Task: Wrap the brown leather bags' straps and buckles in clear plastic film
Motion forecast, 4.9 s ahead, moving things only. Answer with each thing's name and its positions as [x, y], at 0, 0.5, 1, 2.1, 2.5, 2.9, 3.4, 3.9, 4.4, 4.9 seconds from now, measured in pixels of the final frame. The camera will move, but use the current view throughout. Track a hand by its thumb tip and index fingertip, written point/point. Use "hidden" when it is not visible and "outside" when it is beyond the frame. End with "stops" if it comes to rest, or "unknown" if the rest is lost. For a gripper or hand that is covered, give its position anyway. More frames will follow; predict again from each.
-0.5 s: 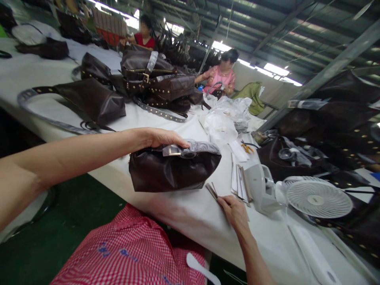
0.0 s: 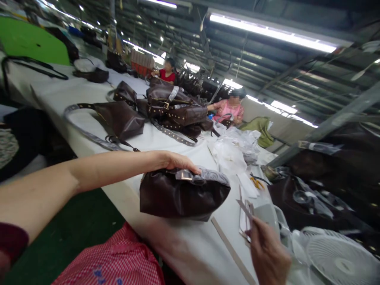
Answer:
brown leather bag with film-wrapped folded strap: [183, 196] [180, 193] [179, 194] [178, 194] [177, 195] [178, 196] [177, 196] [176, 200] [180, 202] [178, 199]
cardboard strip: [248, 214] [204, 203] [201, 196] [198, 190] [194, 191] [196, 188] [202, 193] [204, 188] [202, 184] [202, 177]
left hand: [202, 174]/[196, 179] [201, 173]/[194, 178] [201, 172]/[194, 176] [201, 174]/[194, 176] [201, 176]/[195, 179] [202, 181]/[194, 182] [201, 179]/[194, 180] [202, 188]/[195, 187] [199, 192]/[196, 188] [198, 189]/[194, 185]
right hand: [252, 224]/[251, 216] [205, 211]/[203, 204] [200, 204]/[200, 197] [198, 193]/[198, 188] [193, 179]/[199, 182] [193, 182]/[201, 186] [198, 203]/[204, 183] [203, 193]/[202, 193] [201, 192]/[201, 194] [202, 178]/[205, 183]

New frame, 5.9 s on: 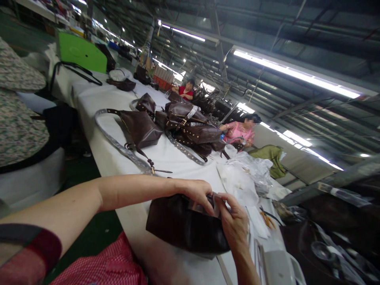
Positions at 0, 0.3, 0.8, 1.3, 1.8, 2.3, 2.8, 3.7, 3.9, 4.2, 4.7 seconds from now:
brown leather bag with film-wrapped folded strap: [190, 225] [190, 223] [191, 222] [192, 223] [191, 218] [192, 218] [193, 215] [192, 216] [193, 216] [192, 213] [192, 212]
cardboard strip: [217, 206] [218, 203] [217, 199] [216, 199] [217, 195] [214, 194] [213, 194] [211, 196] [211, 197] [212, 194] [213, 194]
left hand: [214, 217]/[206, 208] [215, 213]/[206, 206] [215, 204]/[214, 203] [213, 205]/[212, 204] [215, 195]/[209, 199] [212, 194]/[208, 197] [211, 192]/[207, 194] [208, 195]/[205, 195] [206, 195]/[206, 196] [210, 192]/[207, 194] unknown
right hand: [217, 198]/[215, 199] [221, 198]/[219, 198] [219, 192]/[218, 190] [213, 193]/[212, 197] [218, 188]/[215, 189] [216, 188]/[212, 187] [217, 188]/[212, 186] [217, 197]/[211, 194] [211, 206]/[210, 193] [216, 201]/[211, 192] [235, 211]/[234, 200]

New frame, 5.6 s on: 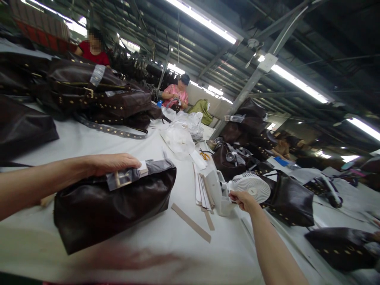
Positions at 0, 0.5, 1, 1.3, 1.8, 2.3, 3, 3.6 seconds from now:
cardboard strip: [143, 169] [144, 169] [143, 173] [141, 176] [143, 175] [142, 176] [141, 172] [143, 175]
left hand: [144, 166]/[139, 174] [144, 165]/[140, 173] [140, 173]/[139, 180] [140, 176]/[135, 182] [141, 176]/[137, 184] [145, 173]/[138, 180] [142, 167]/[137, 176] [143, 172]/[139, 179]
right hand: [228, 191]/[229, 194] [236, 206]/[240, 212] [197, 200]/[199, 202] [139, 178]/[144, 183] [139, 176]/[146, 185] [140, 186]/[149, 181] [141, 177]/[149, 180] [145, 184]/[154, 191]

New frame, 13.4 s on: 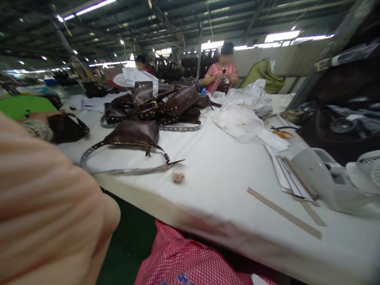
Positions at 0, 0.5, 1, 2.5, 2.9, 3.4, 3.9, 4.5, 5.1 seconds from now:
brown leather bag with long studded strap: [134, 134] [134, 134] [134, 134] [137, 136] [139, 136] [140, 136] [140, 135] [139, 135] [159, 135]

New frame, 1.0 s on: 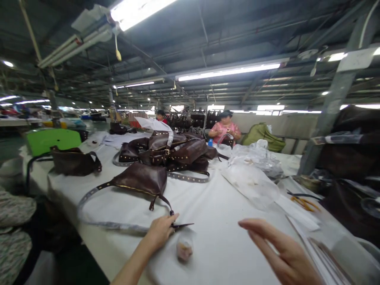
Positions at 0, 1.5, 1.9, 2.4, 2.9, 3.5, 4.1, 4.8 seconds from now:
brown leather bag with long studded strap: [141, 179] [147, 181] [149, 179] [150, 180] [150, 180] [150, 179] [168, 183] [186, 184]
left hand: [171, 231]/[178, 216] [172, 201]/[175, 201] [168, 199]/[168, 203] [168, 196]/[172, 198] [170, 198]/[172, 195] [169, 208]/[169, 212] [150, 207]/[153, 206] [200, 210]/[200, 212]
right hand: [255, 239]/[249, 230] [182, 186]/[183, 194] [174, 196]/[180, 195] [183, 199]/[180, 194] [184, 197]/[182, 200] [200, 201]/[200, 200] [232, 197]/[234, 202] [281, 247]/[279, 244]

